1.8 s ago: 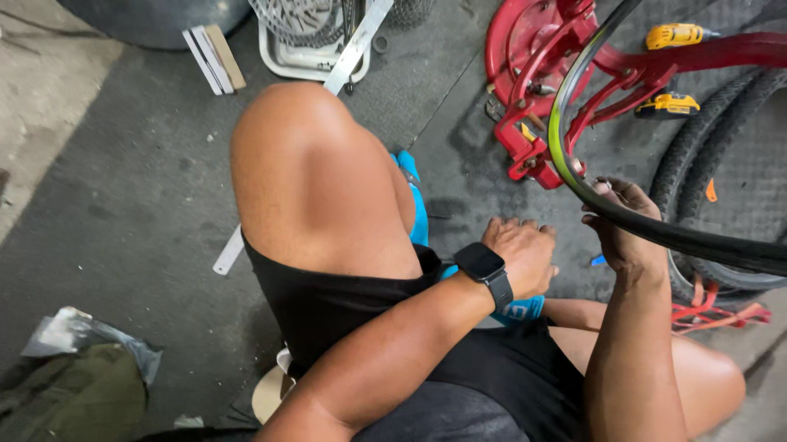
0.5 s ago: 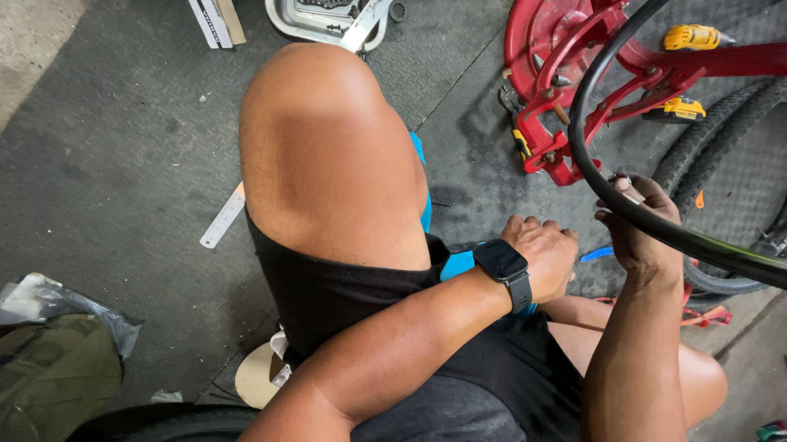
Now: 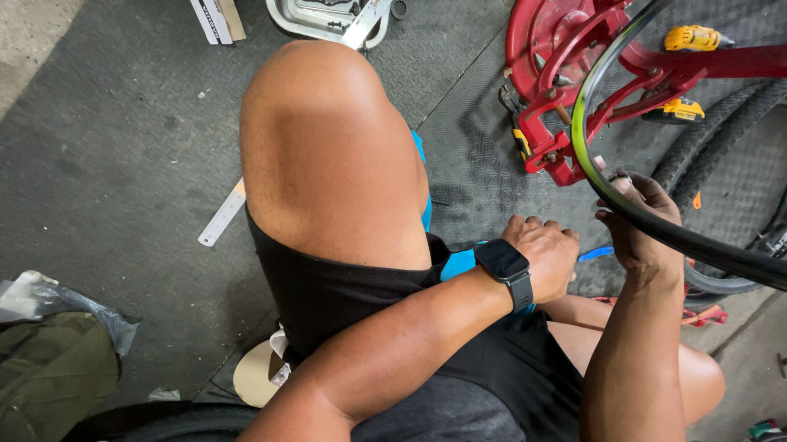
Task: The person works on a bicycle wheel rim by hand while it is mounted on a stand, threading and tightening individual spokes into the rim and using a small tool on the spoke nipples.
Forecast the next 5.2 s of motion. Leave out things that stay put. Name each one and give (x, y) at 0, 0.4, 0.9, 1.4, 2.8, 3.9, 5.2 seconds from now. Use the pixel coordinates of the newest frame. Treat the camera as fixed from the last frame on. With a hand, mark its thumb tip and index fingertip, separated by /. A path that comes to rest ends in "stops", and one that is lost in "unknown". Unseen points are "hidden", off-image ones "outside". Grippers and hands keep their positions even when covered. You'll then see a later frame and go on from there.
black and green bicycle wheel: (627, 153) (631, 152) (631, 155) (633, 160) (747, 232) (729, 262) (709, 245)
small round metal spoke wrench: (621, 184) (625, 181) (624, 183) (637, 189) (593, 207) (556, 228) (559, 236)
left hand: (565, 275)/(563, 247) (568, 276)/(567, 249) (567, 278)/(567, 250) (574, 339)/(627, 320) (568, 301)/(552, 256) (620, 270)/(645, 222) (603, 253)/(625, 202)
right hand: (624, 179)/(619, 175) (628, 178)/(623, 173) (626, 180)/(621, 175) (644, 179)/(637, 177) (607, 189)/(598, 186) (590, 207)/(553, 219) (596, 214)/(553, 219)

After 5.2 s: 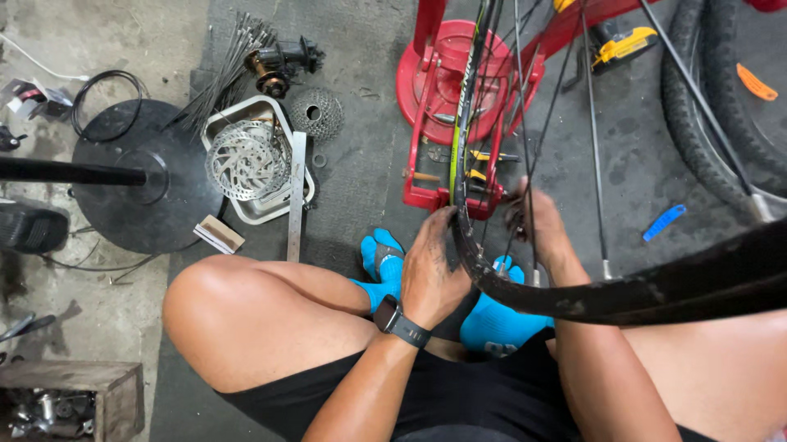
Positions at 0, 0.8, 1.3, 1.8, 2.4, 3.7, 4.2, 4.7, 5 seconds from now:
small round metal spoke wrench: (516, 216) (508, 217) (513, 206) (479, 182) (477, 184) (506, 172) (530, 189) (516, 183) (485, 196)
left hand: (473, 247)/(452, 202) (473, 246)/(450, 202) (475, 245)/(451, 201) (477, 245)/(452, 200) (476, 247)/(451, 198) (482, 252)/(458, 226) (483, 248)/(455, 216) (477, 241)/(462, 221) (480, 234)/(454, 197)
right hand: (528, 178)/(506, 204) (506, 184)/(499, 205) (508, 178)/(512, 195) (473, 197)/(474, 187) (473, 197)/(472, 181) (492, 174)/(498, 159) (519, 196)/(529, 182) (510, 191)/(502, 176) (487, 196)/(483, 183)

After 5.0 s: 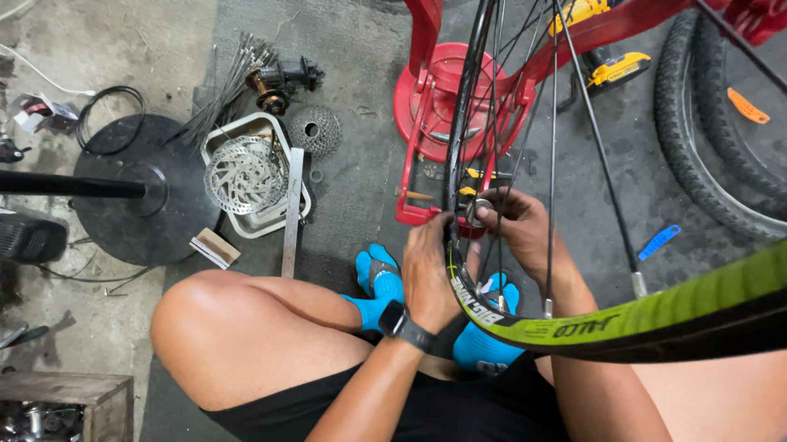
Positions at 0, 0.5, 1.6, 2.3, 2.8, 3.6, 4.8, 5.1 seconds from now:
black and green bicycle wheel: (568, 184) (567, 184) (573, 177) (575, 181) (574, 173) (569, 172) (445, 144) (491, 145)
small round metal spoke wrench: (480, 211) (463, 209) (460, 203) (456, 203) (461, 193) (461, 194) hidden hidden
small flat brown cardboard box: hidden hidden hidden hidden hidden hidden (730, 427) (721, 441)
left hand: (474, 249)/(448, 214) (469, 245)/(446, 205) (468, 247)/(439, 204) (467, 249)/(437, 191) (465, 240)/(452, 206) (466, 246)/(453, 205) (427, 207)/(415, 180) (475, 214)/(464, 182)
right hand: (482, 212)/(477, 199) (474, 211)/(463, 204) (461, 208)/(455, 195) (452, 212)/(443, 202) (457, 204)/(467, 206) (474, 188)/(460, 180) (725, 427)/(701, 436) outside/(705, 434)

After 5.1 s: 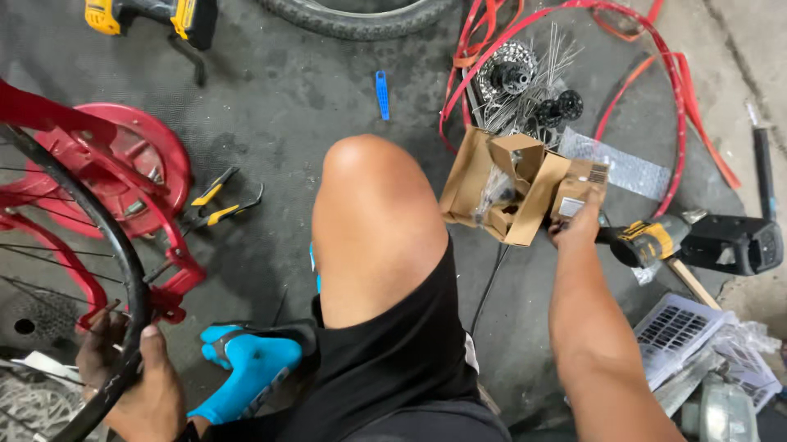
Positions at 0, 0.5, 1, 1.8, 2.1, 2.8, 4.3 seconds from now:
black and green bicycle wheel: (80, 282) (98, 252) (158, 209) (117, 212) (112, 217) (112, 214) (80, 240)
small round metal spoke wrench: hidden hidden (338, 245) hidden hidden hidden (262, 258)
small flat brown cardboard box: (580, 192) (431, 197) (271, 204) (187, 247) (181, 248) (190, 254) (167, 271)
left hand: (152, 333)/(111, 324) (213, 299)/(154, 288) (175, 336)/(118, 324) (158, 352)/(109, 341) (156, 356)/(106, 344) (159, 355)/(116, 345) (150, 361)/(90, 357)
right hand: (597, 185)/(571, 196) (474, 113)/(459, 121) (323, 219)/(322, 231) (247, 268)/(246, 273) (243, 270)/(242, 275) (232, 274)/(234, 281) (243, 249)/(251, 256)

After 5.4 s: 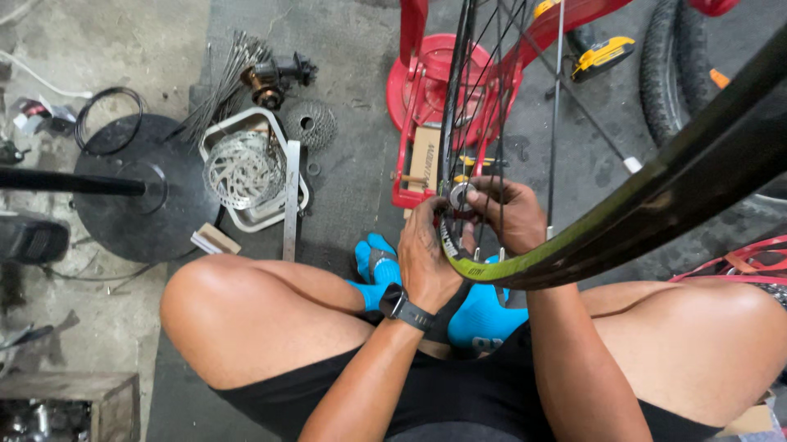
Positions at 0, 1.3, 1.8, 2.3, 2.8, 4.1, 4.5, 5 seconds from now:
black and green bicycle wheel: (553, 141) (562, 28) outside outside outside (542, 70) (551, 129) (562, 125)
small round metal spoke wrench: (462, 196) (449, 196) (443, 200) (440, 209) (439, 210) hidden (512, 190) (476, 186)
left hand: (469, 228)/(444, 198) (463, 242)/(424, 192) (461, 252)/(438, 209) (468, 255)/(425, 208) (465, 261)/(430, 213) (470, 242)/(436, 193) (456, 218)/(430, 183) (457, 217)/(432, 181)
right hand: (472, 194)/(466, 185) (440, 210)/(452, 204) (460, 204)/(443, 192) (434, 214)/(429, 206) (449, 218)/(443, 208) (446, 192)/(447, 189) (504, 200)/(509, 198) (472, 191)/(470, 177)

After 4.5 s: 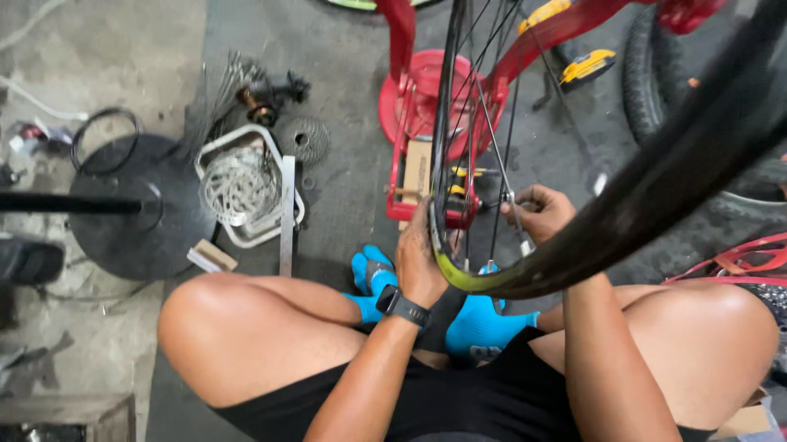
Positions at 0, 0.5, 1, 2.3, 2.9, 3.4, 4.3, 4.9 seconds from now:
black and green bicycle wheel: (553, 141) (564, 137) (571, 131) (492, 18) outside (505, 17) (571, 106) (564, 135)
small round metal spoke wrench: (512, 200) (476, 196) (467, 177) hidden hidden hidden (452, 198) (459, 185)
left hand: (458, 229)/(432, 193) (459, 227)/(433, 192) (466, 230)/(436, 179) (449, 262)/(445, 214) (443, 242)/(432, 216) (452, 262)/(439, 211) (457, 241)/(445, 207) (471, 230)/(435, 185)
right hand: (503, 211)/(509, 209) (473, 202)/(470, 187) (462, 189)/(461, 172) (436, 214)/(439, 199) (439, 204)/(437, 192) (435, 224)/(430, 209) (457, 190)/(452, 186) (447, 197)/(447, 186)

